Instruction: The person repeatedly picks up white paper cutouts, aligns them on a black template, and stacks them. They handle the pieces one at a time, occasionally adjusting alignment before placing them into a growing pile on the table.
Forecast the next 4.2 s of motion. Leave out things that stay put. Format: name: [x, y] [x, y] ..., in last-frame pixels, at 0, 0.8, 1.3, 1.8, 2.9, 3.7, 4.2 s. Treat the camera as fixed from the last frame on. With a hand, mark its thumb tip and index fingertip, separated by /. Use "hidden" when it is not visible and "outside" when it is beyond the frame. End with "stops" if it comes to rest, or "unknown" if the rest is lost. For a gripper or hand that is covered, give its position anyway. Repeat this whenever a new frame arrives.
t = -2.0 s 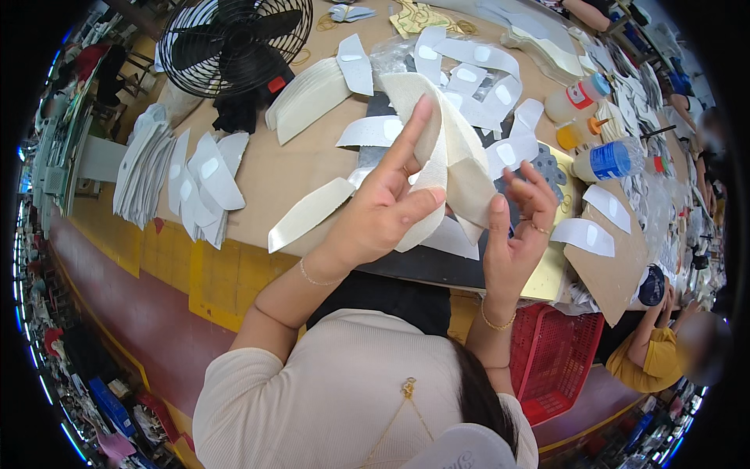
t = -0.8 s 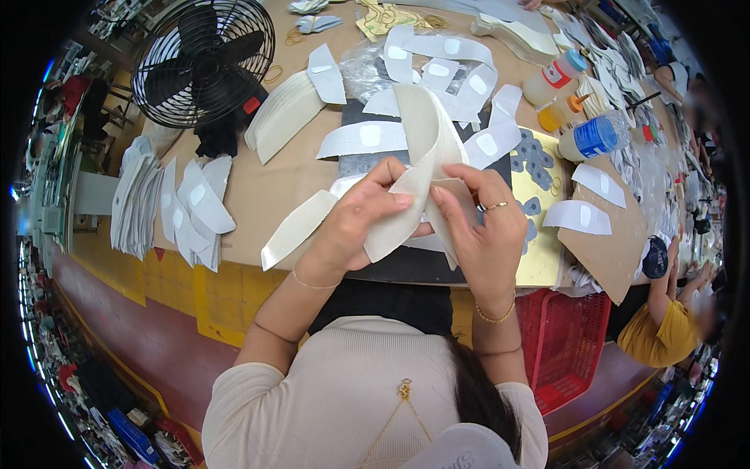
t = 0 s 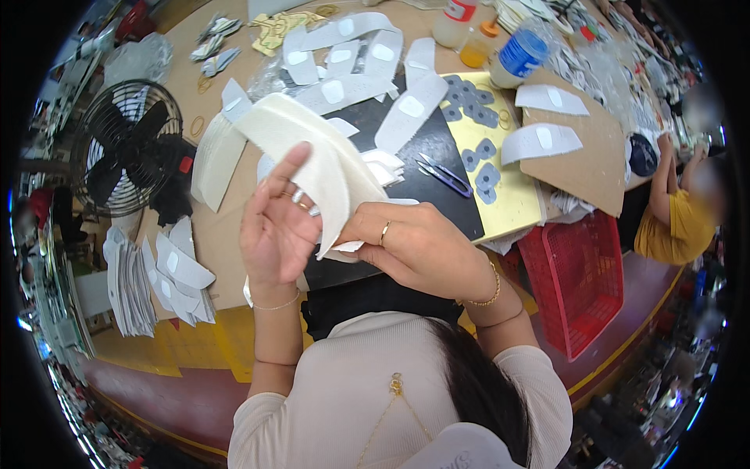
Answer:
cream curved adhesive strip: [311, 158] [374, 144] [374, 156] [331, 154] [352, 166] [388, 184] [379, 174]
short torn backing scrap: [349, 246] [513, 239] [455, 221] [452, 196] [518, 258] [475, 258] hidden
left hand: [257, 182]/[299, 144] [375, 177]/[353, 121] [379, 190]/[325, 127] [346, 187]/[301, 134] [352, 181]/[324, 134] [393, 197]/[366, 151] [383, 197]/[359, 153]
right hand: [356, 256]/[341, 243] [514, 241]/[519, 222] [435, 233]/[443, 200] [437, 210]/[437, 190] [521, 258]/[525, 255] [489, 238]/[494, 236] [516, 242]/[520, 246]

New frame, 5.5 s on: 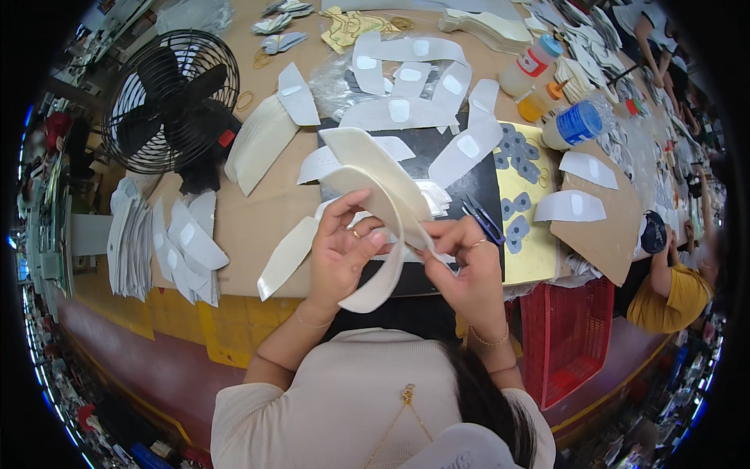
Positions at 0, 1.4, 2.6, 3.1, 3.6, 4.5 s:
cream curved adhesive strip: [381, 217] [418, 299] [322, 186] [284, 215] [257, 206] [249, 219]
cream curved adhesive strip: hidden hidden [423, 237] [400, 241] [500, 190] [406, 282]
long white backing strip: [393, 182] [438, 204] [557, 262] stops
left hand: [379, 237]/[365, 189] [406, 293]/[399, 196] [404, 246]/[373, 178] [348, 242]/[306, 192] [251, 214]/[250, 200] [358, 283]/[361, 270]
right hand: [421, 253]/[430, 234] [475, 246]/[458, 200] [563, 267]/[582, 266] [452, 248]/[457, 223] [544, 225]/[539, 209] [454, 270]/[451, 270]

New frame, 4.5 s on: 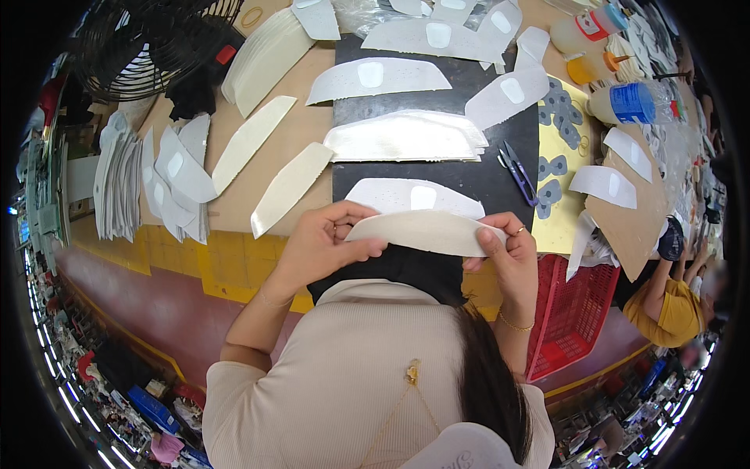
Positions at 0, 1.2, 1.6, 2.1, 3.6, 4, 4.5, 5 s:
cream curved adhesive strip: [424, 231] [419, 209] stops
cream curved adhesive strip: hidden hidden hidden hidden [370, 78] [351, 54] [350, 48] [346, 50]
left hand: [370, 227]/[374, 211] [373, 195]/[360, 207] [354, 198]/[339, 192] [377, 239]/[396, 198] [333, 86]/[325, 97] stops
right hand: [482, 227]/[478, 225] [473, 217]/[481, 227] [466, 213]/[478, 189] [435, 248]/[454, 198] [448, 93]/[452, 86] [433, 82]/[439, 73] stops

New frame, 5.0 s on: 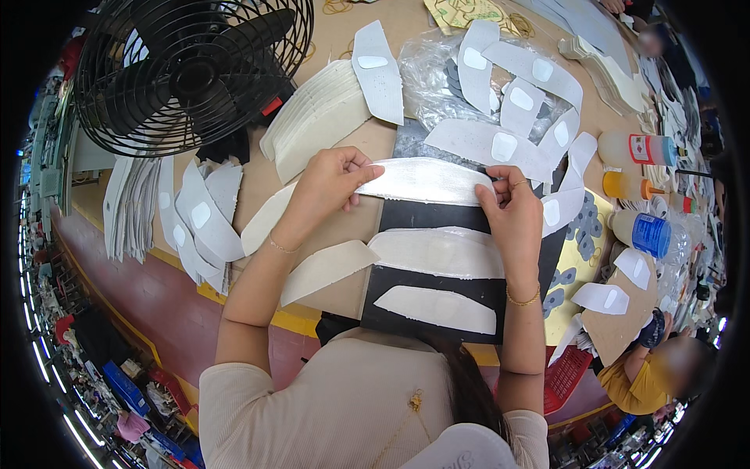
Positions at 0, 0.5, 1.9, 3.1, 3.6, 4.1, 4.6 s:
cream curved adhesive strip: [424, 181] [405, 177] [446, 311] stops
grey cutout with white patch: [207, 216] [207, 216] [207, 216] [207, 216] [214, 204] [387, 304] [445, 189]
left hand: [381, 169]/[370, 176] [381, 167]/[370, 175] [401, 296]/[388, 287] [277, 212]/[259, 195] [211, 203]/[193, 210] [358, 310]/[374, 294] [326, 189]/[319, 159]
right hand: [480, 189]/[491, 174] [429, 203]/[440, 160] [491, 316]/[502, 296] [442, 319]/[463, 296] [341, 259]/[334, 235] [403, 310]/[405, 253] [498, 212]/[518, 183]

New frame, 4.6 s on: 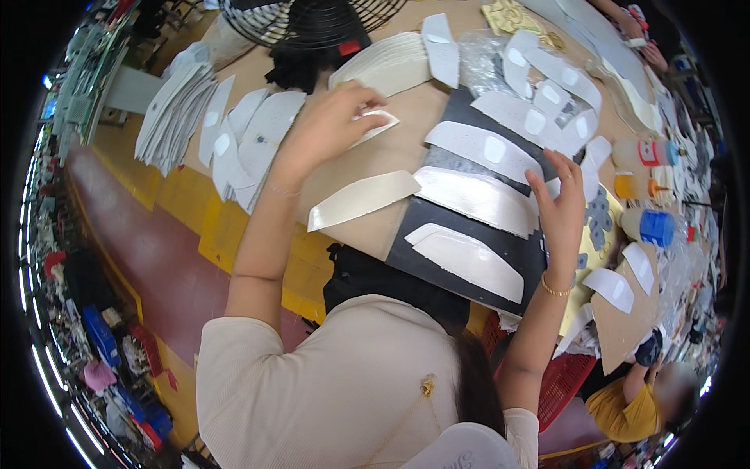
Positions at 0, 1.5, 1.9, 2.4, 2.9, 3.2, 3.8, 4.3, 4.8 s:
cream curved adhesive strip: [363, 197] [487, 154] [486, 155] [485, 156] [497, 163] [482, 155] [505, 150] [527, 163] [573, 189]
grey cutout with white patch: [484, 149] hidden hidden hidden hidden hidden [478, 155] [502, 177] [493, 162]
left hand: [383, 124]/[380, 102] [441, 133]/[431, 143] [442, 135]/[430, 145] [441, 139]/[423, 144] [431, 135]/[415, 147] [438, 135]/[417, 147] [460, 134]/[458, 146] [495, 166]/[489, 184] [456, 137]/[448, 147]
right hand: [528, 173]/[545, 154] [531, 172]/[541, 182] [530, 173]/[541, 182] [528, 176]/[539, 184] [435, 182]/[450, 138] [497, 204]/[515, 166] [457, 169]/[483, 164] [503, 179]/[508, 182] [615, 209]/[604, 196]

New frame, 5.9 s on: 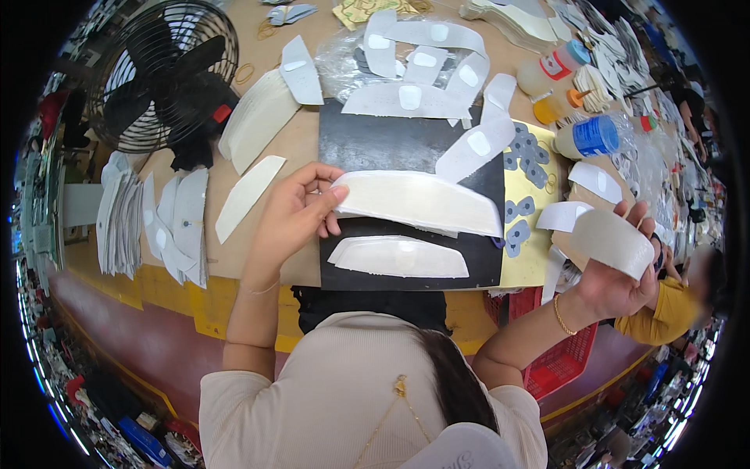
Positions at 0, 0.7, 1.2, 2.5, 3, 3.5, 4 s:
cream curved adhesive strip: [612, 242] [589, 215] [560, 183] [464, 274] [377, 227] [400, 173] [464, 171]
stack of glossy white cutouts: hidden [381, 204] [288, 226] [288, 226] [288, 226] [305, 209] [295, 218]
grey cutout with white patch: [416, 199] [375, 196] [287, 226] hidden hidden hidden hidden
grey cutout with white patch: [163, 240] [163, 240] [166, 242] [390, 185] [380, 189] stops
left hand: [347, 191]/[343, 184] [338, 211]/[325, 198] [184, 255]/[188, 271] [318, 180]/[306, 162] [328, 211]/[332, 214] [327, 205]/[317, 182] [307, 219]/[296, 177]
right hand: [651, 273]/[655, 240] [640, 242]/[630, 201] [616, 193]/[602, 159] [468, 240]/[489, 179] [419, 247]/[423, 244] [457, 181]/[459, 183] [521, 191]/[522, 185]

